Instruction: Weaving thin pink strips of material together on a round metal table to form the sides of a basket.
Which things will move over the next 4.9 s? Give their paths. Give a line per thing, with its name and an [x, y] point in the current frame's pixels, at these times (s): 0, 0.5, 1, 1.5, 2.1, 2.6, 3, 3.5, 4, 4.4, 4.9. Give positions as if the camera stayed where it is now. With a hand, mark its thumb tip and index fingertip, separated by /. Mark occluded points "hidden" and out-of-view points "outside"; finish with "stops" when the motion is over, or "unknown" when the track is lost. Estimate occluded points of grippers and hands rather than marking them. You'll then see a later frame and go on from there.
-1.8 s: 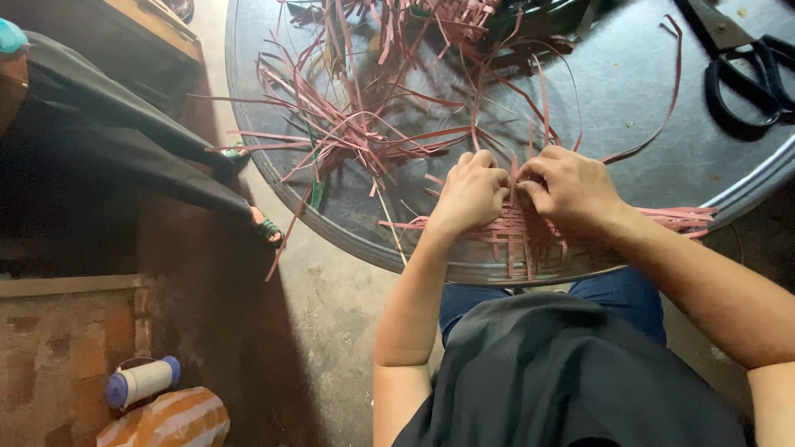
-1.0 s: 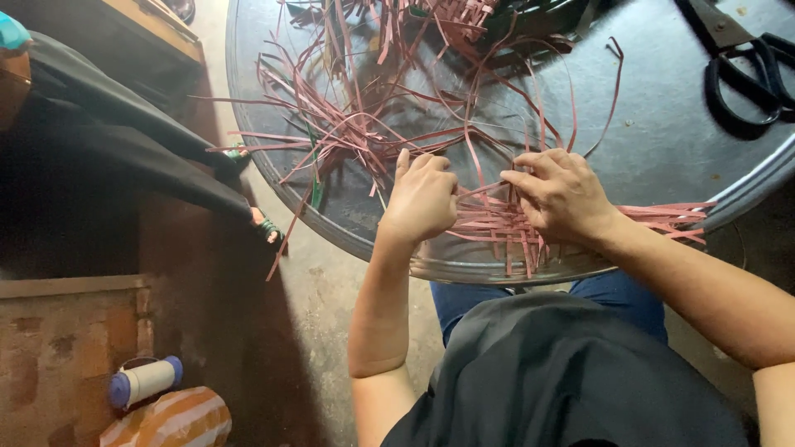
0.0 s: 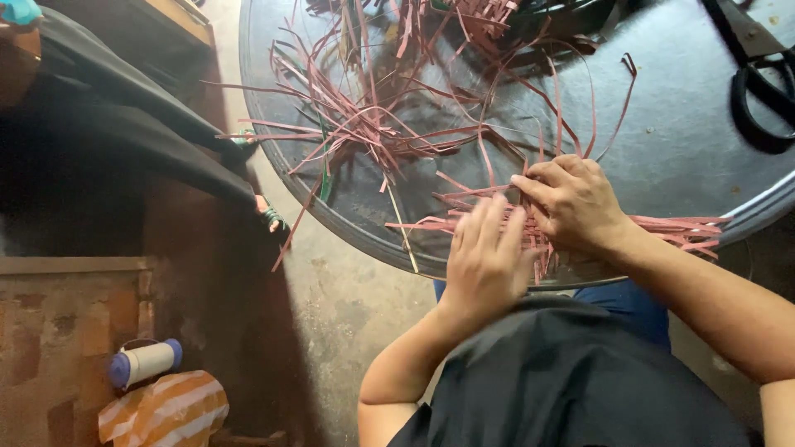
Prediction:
woven pink strip panel: [539, 228] [553, 223] [557, 219] [556, 218] [556, 218] [557, 219] [549, 222] [549, 230] [552, 226] [558, 217] [553, 218]
thin pink strip: [571, 174] [577, 161] [586, 155] [594, 162] [596, 173] [592, 182] [589, 186] [589, 189] [584, 187] [573, 178] [571, 182]
left hand: [539, 254]/[518, 212] [544, 244]/[510, 193] [545, 241]/[510, 190] [545, 241]/[510, 190] [544, 239]/[508, 189] [545, 240]/[505, 189] [487, 205]/[494, 206] [495, 207]/[504, 198] [553, 248]/[523, 193] [557, 238]/[526, 189] [557, 240]/[526, 189]
right hand: [530, 197]/[518, 183] [588, 158]/[571, 136] [608, 159]/[591, 146] [610, 162]/[599, 166] [607, 169]/[600, 173] [604, 179]/[596, 183] [600, 188]/[588, 185] [610, 188]/[586, 194] [607, 201]/[578, 190] [572, 198]/[560, 168] [554, 206]/[552, 182]

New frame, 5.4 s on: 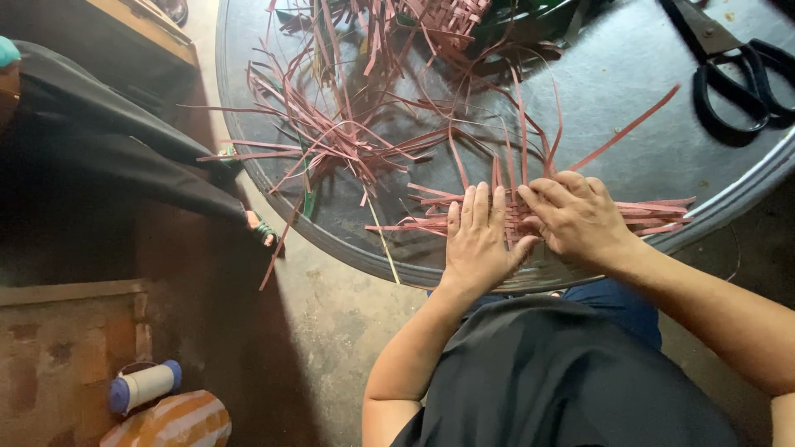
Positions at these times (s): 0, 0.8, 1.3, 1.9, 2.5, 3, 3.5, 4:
left hand: [537, 243]/[499, 191] [536, 240]/[515, 195] [542, 233]/[522, 194] [537, 234]/[532, 196] [538, 233]/[530, 194] [537, 232]/[528, 195] [536, 233]/[528, 194] [537, 233]/[536, 201]
right hand: [526, 220]/[524, 191] [536, 222]/[542, 188] [548, 224]/[553, 189] [581, 248]/[560, 196] [562, 252]/[558, 194] [557, 252]/[554, 193] [567, 238]/[556, 195] [540, 175]/[533, 166]

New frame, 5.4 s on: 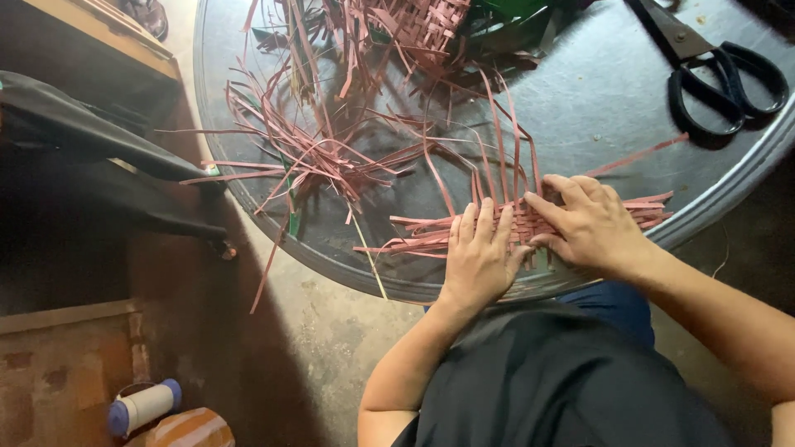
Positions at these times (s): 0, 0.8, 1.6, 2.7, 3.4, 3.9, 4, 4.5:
woven pink strip panel: [524, 223] [520, 223] [500, 231] [498, 229] [500, 228] [502, 228] [501, 228] [509, 231]
left hand: [530, 247]/[509, 208] [530, 247]/[507, 206] [480, 238]/[476, 209] [476, 262]/[451, 201] [479, 267]/[464, 201] [487, 272]/[475, 205] [487, 273]/[476, 205] [485, 257]/[477, 220]
right hand: [532, 239]/[530, 196] [531, 239]/[528, 206] [511, 250]/[511, 214] [495, 265]/[488, 207] [496, 265]/[489, 207] [496, 264]/[488, 208] [496, 265]/[488, 207] [506, 265]/[495, 211]

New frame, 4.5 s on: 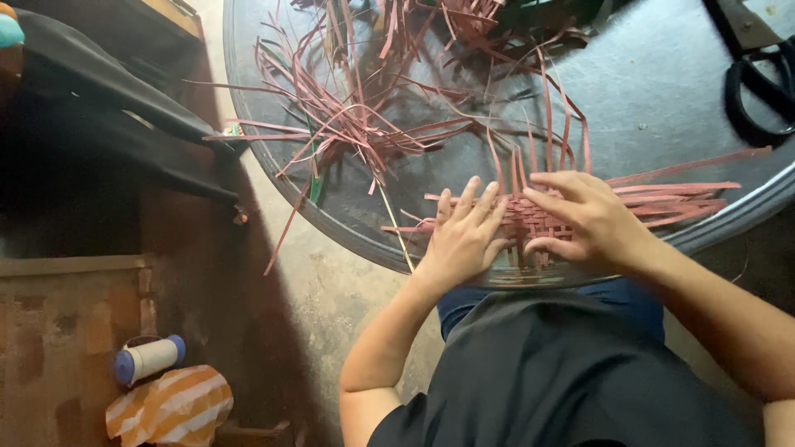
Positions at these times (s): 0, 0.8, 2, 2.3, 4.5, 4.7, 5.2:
long thin pink strip: hidden hidden hidden hidden [690, 56] [668, 139] [599, 148]
left hand: [507, 241]/[504, 203] [528, 258]/[524, 234] [553, 297]/[543, 251] [553, 300]/[539, 248] [552, 302]/[532, 250] [540, 286]/[535, 263] [536, 245]/[537, 232]
right hand: [530, 250]/[525, 194] [539, 264]/[540, 210] [542, 295]/[538, 243] [546, 294]/[537, 242] [764, 187]/[706, 145] [630, 216]/[598, 204] [536, 236]/[524, 224]

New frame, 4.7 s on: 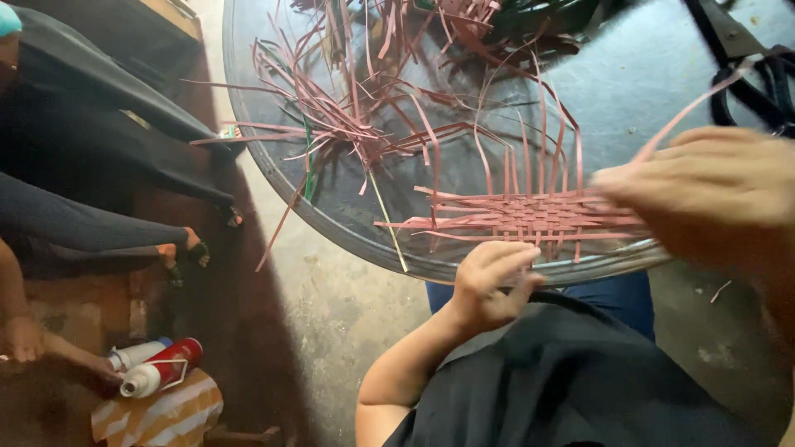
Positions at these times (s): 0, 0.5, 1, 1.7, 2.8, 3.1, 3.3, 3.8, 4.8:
woven pink strip panel: [537, 216] [537, 216] [537, 216] [537, 216] [548, 201] [547, 201] [547, 202] [545, 201] [555, 201]
long thin pink strip: [671, 124] [603, 133] [626, 225] [693, 208] [731, 175] [728, 177] [708, 171] [694, 160] [695, 135]
left hand: [541, 273]/[536, 251] [539, 230]/[540, 219] [486, 231]/[489, 235] [523, 222]/[502, 245] [572, 237]/[571, 198] [571, 238]/[572, 198] [571, 238]/[570, 199] [570, 241]/[568, 198] [565, 218]/[572, 189]
right hand: [632, 200]/[601, 189] [540, 219]/[528, 208] [587, 213]/[584, 208] [588, 227]/[586, 219] [599, 163]/[601, 174] [599, 155]/[604, 173] [598, 147]/[597, 165] [605, 143]/[609, 159] unknown

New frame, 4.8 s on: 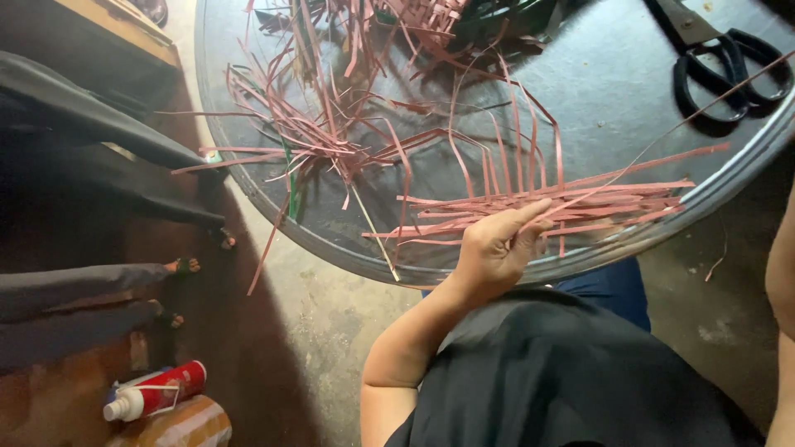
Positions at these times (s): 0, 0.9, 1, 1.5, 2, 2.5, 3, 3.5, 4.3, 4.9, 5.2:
long thin pink strip: [658, 140] [652, 202] [647, 206] [669, 151] [663, 142] [659, 140] [683, 126] [685, 131] [672, 121] [666, 143] [670, 163]
left hand: [544, 229]/[547, 200] [514, 226]/[535, 223] [511, 223]/[538, 220] [534, 230]/[538, 198] [543, 238]/[547, 205] [542, 239]/[542, 202] [551, 236]/[541, 195] [550, 236]/[538, 197] [550, 236]/[535, 191] [541, 239]/[538, 191] [541, 238]/[538, 192]

